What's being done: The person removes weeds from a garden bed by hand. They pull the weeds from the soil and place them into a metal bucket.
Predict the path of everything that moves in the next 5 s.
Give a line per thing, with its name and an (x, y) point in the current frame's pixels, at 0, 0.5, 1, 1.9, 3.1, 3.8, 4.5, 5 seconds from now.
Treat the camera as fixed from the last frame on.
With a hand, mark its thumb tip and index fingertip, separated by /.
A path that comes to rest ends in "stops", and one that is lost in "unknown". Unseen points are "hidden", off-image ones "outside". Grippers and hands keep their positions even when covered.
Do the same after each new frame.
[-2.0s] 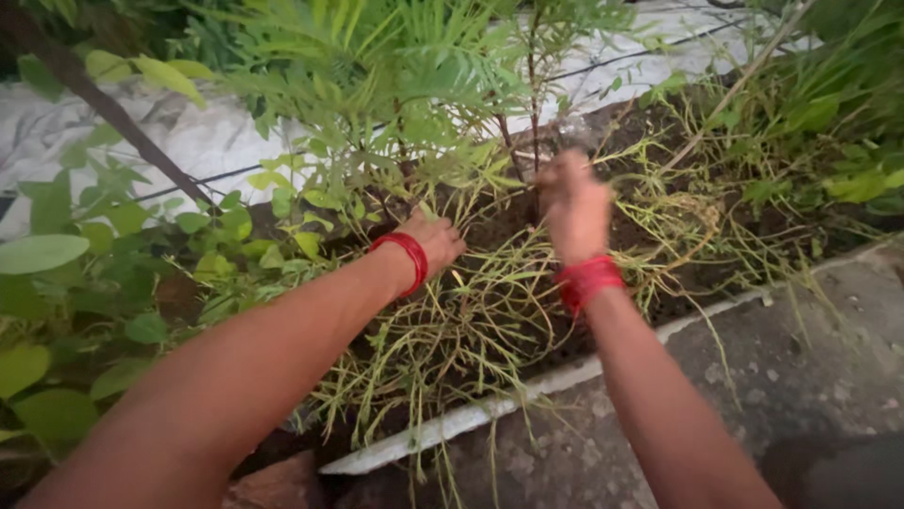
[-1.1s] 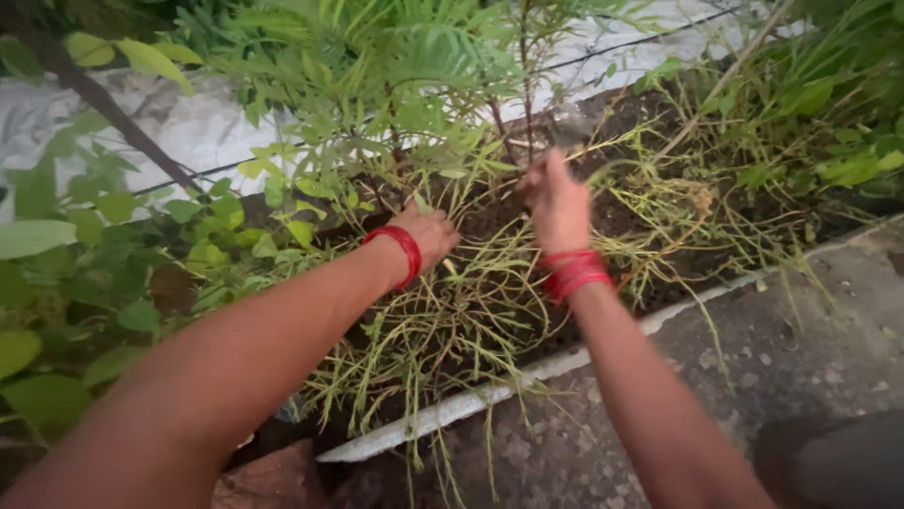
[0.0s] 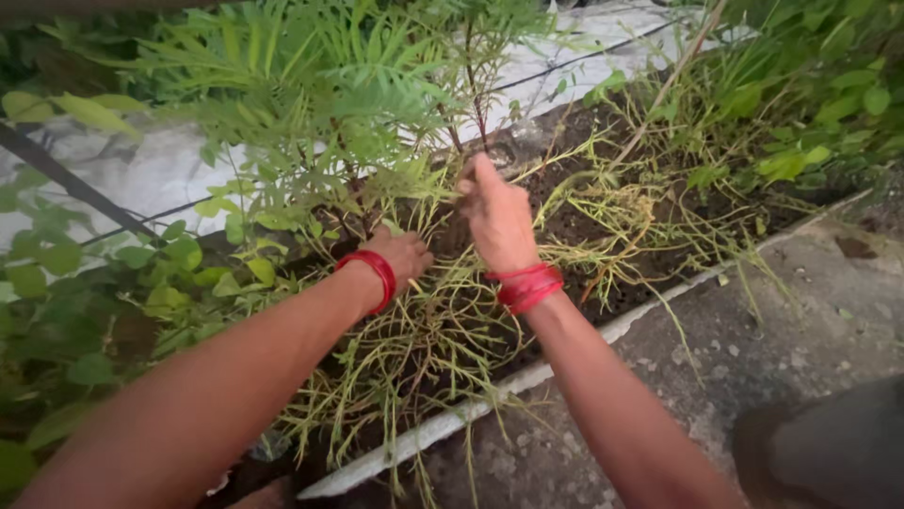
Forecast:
thin wooden stick: (466, 187) (488, 192) (595, 141) (559, 181) (511, 207) (541, 195) (541, 198) (557, 192)
tangle of green trailing stems: (412, 334) (416, 331) (455, 340) (455, 345) (449, 339) stops
left hand: (406, 273)/(420, 261) (405, 278)/(426, 254) (548, 296)/(500, 215) (503, 312)/(498, 301) (500, 296)/(507, 276) (494, 299)/(500, 282) stops
right hand: (474, 202)/(464, 190) (504, 182)/(498, 179) (571, 140)/(603, 119) (542, 201)/(543, 199) (507, 230)/(503, 213) (532, 214)/(534, 209) (546, 209)/(545, 203) (548, 210)/(545, 205)

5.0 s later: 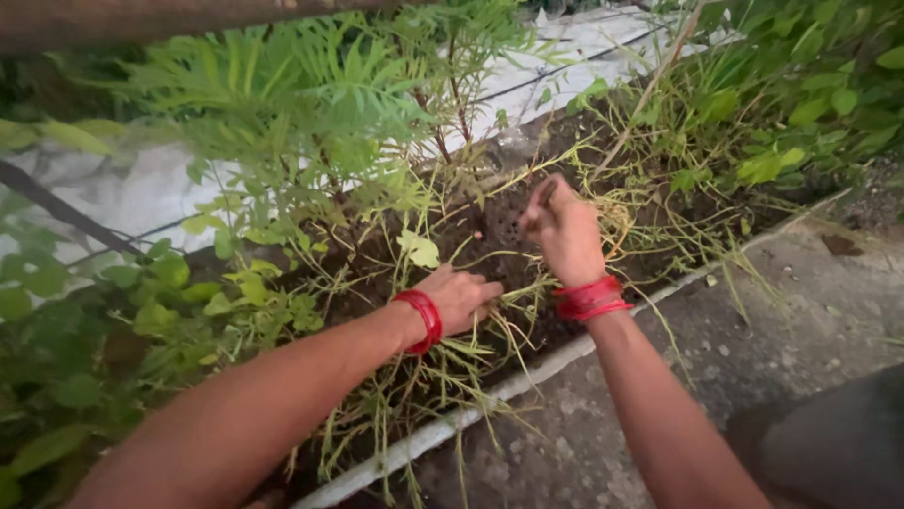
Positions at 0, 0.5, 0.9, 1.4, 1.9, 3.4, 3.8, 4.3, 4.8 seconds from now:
thin wooden stick: (541, 202) (517, 215) (515, 211) (499, 218) (527, 202) (494, 234) (490, 233) (482, 252) (496, 232)
right hand: (532, 220)/(529, 215) (520, 206)/(521, 203) (510, 220)/(507, 216) (502, 215)/(502, 210) (519, 213)/(516, 209) (493, 240)/(495, 233) (496, 248)/(493, 246) (490, 239)/(481, 229) (498, 245)/(495, 239)

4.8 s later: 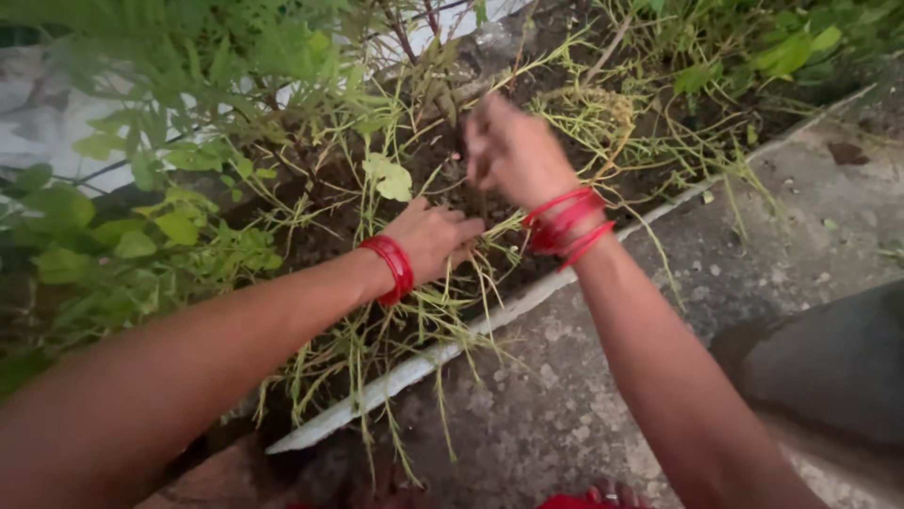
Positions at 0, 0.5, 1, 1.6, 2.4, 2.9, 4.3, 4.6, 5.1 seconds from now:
thin wooden stick: (476, 148) (473, 169) (501, 119) (563, 215) (484, 270) (507, 247) (549, 216) (528, 224) (542, 219)
right hand: (479, 164)/(475, 156) (480, 162)/(476, 153) (500, 122)/(496, 126) (560, 222)/(537, 230) (505, 281)/(487, 277) (537, 253)/(509, 252) (559, 212)/(549, 215) (548, 234)/(529, 236) (553, 229)/(538, 220)

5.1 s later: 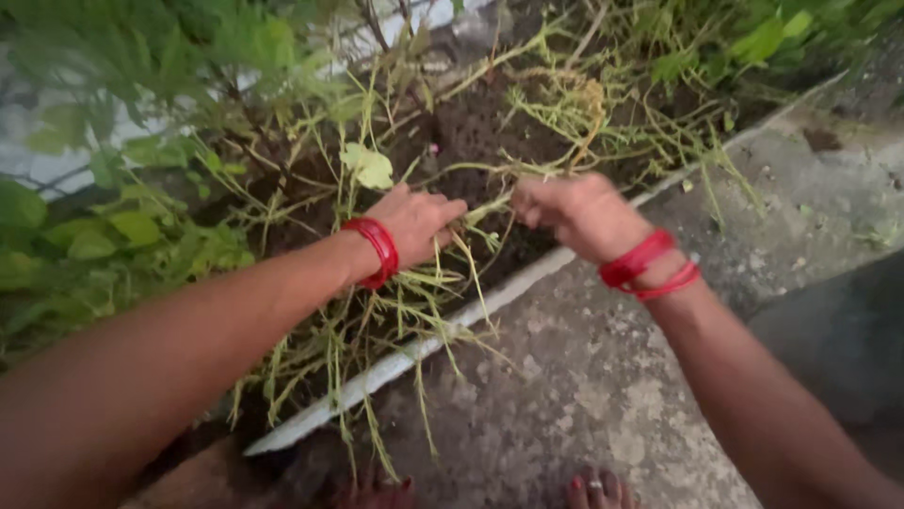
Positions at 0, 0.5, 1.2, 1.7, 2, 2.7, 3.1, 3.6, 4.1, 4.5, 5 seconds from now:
thin wooden stick: (525, 202) (546, 192) (580, 172) (621, 143) (613, 155) (763, 149) (784, 160) (794, 161) (788, 166) (737, 182) (715, 152)
tangle of green trailing stems: (395, 288) (394, 289) (396, 292) (393, 289) (392, 291) (533, 217) stops
weed with dried yellow stalk: (585, 99) (585, 99) (585, 99) (585, 99) (585, 99) (585, 99) (672, 51) (565, 115) (509, 85) (450, 100) (450, 100)
left hand: (448, 235)/(452, 216) (448, 237)/(451, 220) (449, 237)/(454, 218) (447, 233)/(453, 214) (447, 234)/(454, 210) (565, 227)/(603, 178) (601, 166)/(607, 126) (620, 207)/(628, 191) (609, 136)/(605, 142) (614, 126)/(624, 141) (619, 122)/(629, 129)
right hand: (536, 213)/(521, 203) (556, 196)/(548, 195) (598, 156)/(582, 161) (619, 144)/(616, 142) (623, 138)/(615, 136) (766, 132)/(759, 139) (786, 150)/(792, 149) (780, 158)/(787, 156) (785, 159)/(796, 158) (770, 164)/(774, 164) (706, 160)/(706, 148)

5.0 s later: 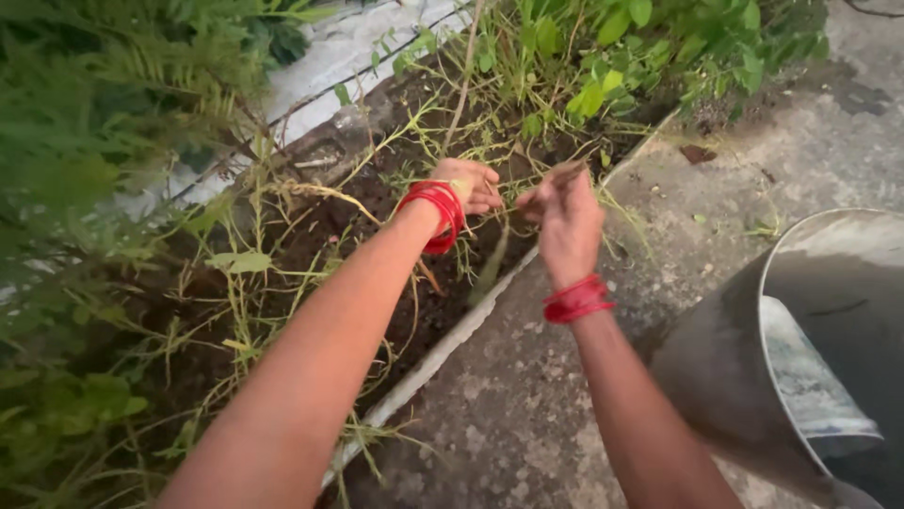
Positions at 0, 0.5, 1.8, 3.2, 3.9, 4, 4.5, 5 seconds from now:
thin wooden stick: (551, 185) (537, 196) (570, 192) (536, 200) (514, 196) (495, 204) (443, 171) (363, 57)
weed with dried yellow stalk: (311, 191) (311, 191) (311, 191) (311, 191) (311, 191) (311, 191) (311, 191) (374, 192)
left hand: (482, 173)/(493, 177) (484, 180)/(499, 178) (473, 175)/(488, 179) (477, 176)/(489, 180) (487, 173)/(494, 177) (485, 175)/(492, 179) (424, 223)/(421, 226) (433, 275)/(445, 265)
right hand: (547, 193)/(542, 184) (567, 177)/(550, 176) (582, 176)/(572, 175) (536, 198)/(537, 193) (515, 186)/(514, 183) (503, 189)/(502, 183) (438, 121)/(436, 122) (361, 65)/(364, 73)

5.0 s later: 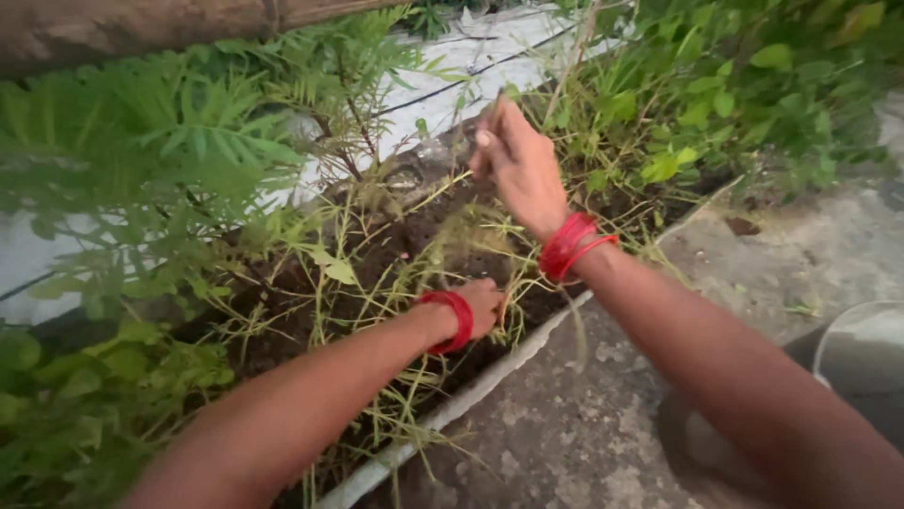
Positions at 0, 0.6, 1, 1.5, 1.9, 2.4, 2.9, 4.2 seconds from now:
thin wooden stick: (490, 127) (526, 106) (503, 181) (490, 177) (494, 189) (471, 214) (475, 179) (489, 187)
weed with dried yellow stalk: (463, 233) (484, 233) (502, 288) (504, 405) stops
left hand: (491, 313)/(501, 305) (522, 250)/(515, 241) (538, 337)/(527, 301) (525, 351)/(511, 298) (524, 355)/(512, 299) (524, 357)/(512, 303) stops
right hand: (487, 133)/(488, 139) (510, 129)/(516, 117) (505, 192)/(503, 195) (497, 196)/(498, 200) (495, 196)/(495, 204) (470, 201)/(479, 231) (479, 197)/(474, 199) (483, 180)/(488, 204)

